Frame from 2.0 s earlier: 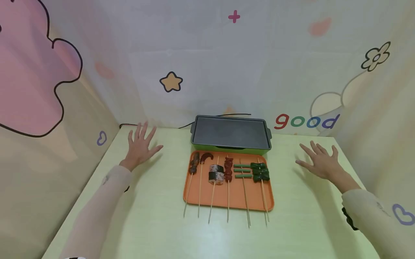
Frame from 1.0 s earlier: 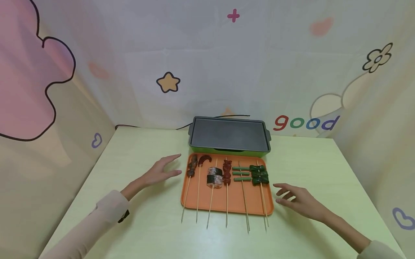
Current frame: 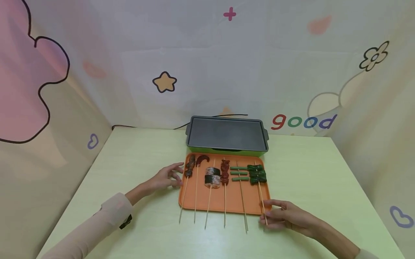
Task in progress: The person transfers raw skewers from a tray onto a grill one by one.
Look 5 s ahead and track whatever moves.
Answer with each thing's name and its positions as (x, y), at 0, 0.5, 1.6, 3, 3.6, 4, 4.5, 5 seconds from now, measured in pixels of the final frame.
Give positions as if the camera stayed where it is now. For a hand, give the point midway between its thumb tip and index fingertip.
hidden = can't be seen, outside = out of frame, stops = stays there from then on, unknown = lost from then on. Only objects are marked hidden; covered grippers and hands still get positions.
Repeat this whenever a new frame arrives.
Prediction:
dark green pepper skewer: (257, 174) (257, 174) (251, 170) (252, 131) (256, 132) stops
right hand: (263, 203) (264, 201) (267, 202) (252, 160) (256, 158) (258, 159) (260, 175) (259, 198)

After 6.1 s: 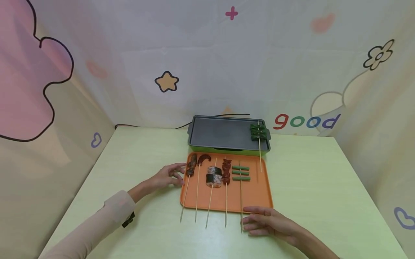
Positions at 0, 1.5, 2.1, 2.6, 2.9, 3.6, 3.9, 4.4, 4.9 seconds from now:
green bean skewer: (241, 173) (245, 170) (240, 163) (237, 145) (238, 135) stops
right hand: (246, 208) (252, 209) (252, 205) (246, 187) (243, 174) (241, 160) (242, 161) (243, 165) (248, 180)

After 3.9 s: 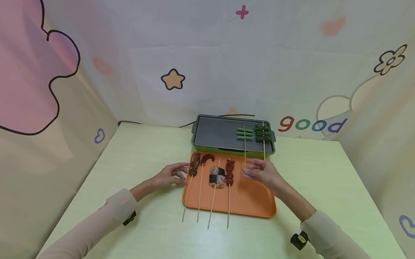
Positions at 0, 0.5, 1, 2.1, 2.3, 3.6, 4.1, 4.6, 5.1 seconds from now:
red meat skewer: (230, 173) (230, 173) (230, 173) (230, 173) (229, 173) (231, 170) (230, 157) (233, 131) (231, 128)
right hand: (246, 162) (247, 166) (251, 182) (233, 207) (232, 208) (241, 207) (237, 199) (233, 169) (232, 156)

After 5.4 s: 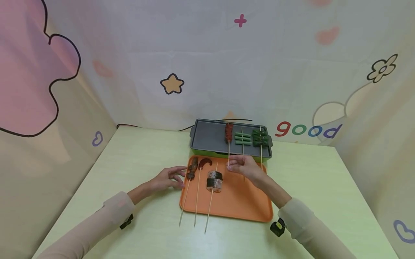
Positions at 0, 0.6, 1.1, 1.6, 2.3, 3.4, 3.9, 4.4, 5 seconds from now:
left hand: (189, 173) (190, 173) (189, 173) (189, 173) (190, 173) (186, 193) (189, 201) stops
right hand: (229, 161) (230, 161) (230, 160) (236, 168) (271, 190) (268, 185) stops

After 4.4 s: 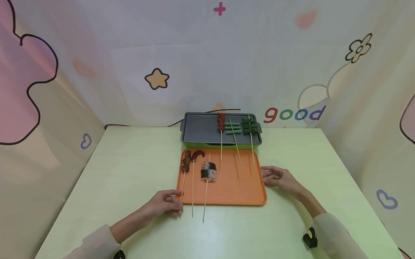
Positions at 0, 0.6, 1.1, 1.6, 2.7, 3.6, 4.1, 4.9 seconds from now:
brown meat skewer: (186, 161) (185, 162) (174, 154) (171, 135) (189, 124) stops
left hand: (186, 194) (184, 196) (177, 189) (181, 171) (189, 152) (186, 182) (189, 198) (195, 194)

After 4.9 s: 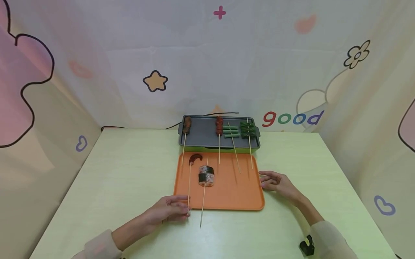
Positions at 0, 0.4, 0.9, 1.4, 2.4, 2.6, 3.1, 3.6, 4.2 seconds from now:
curved red tentacle skewer: (195, 157) (195, 157) (195, 157) (196, 155) (202, 133) (202, 125) (199, 118) stops
left hand: (192, 198) (192, 197) (193, 197) (191, 200) (195, 182) (196, 171) (198, 153) (196, 150) (194, 151)

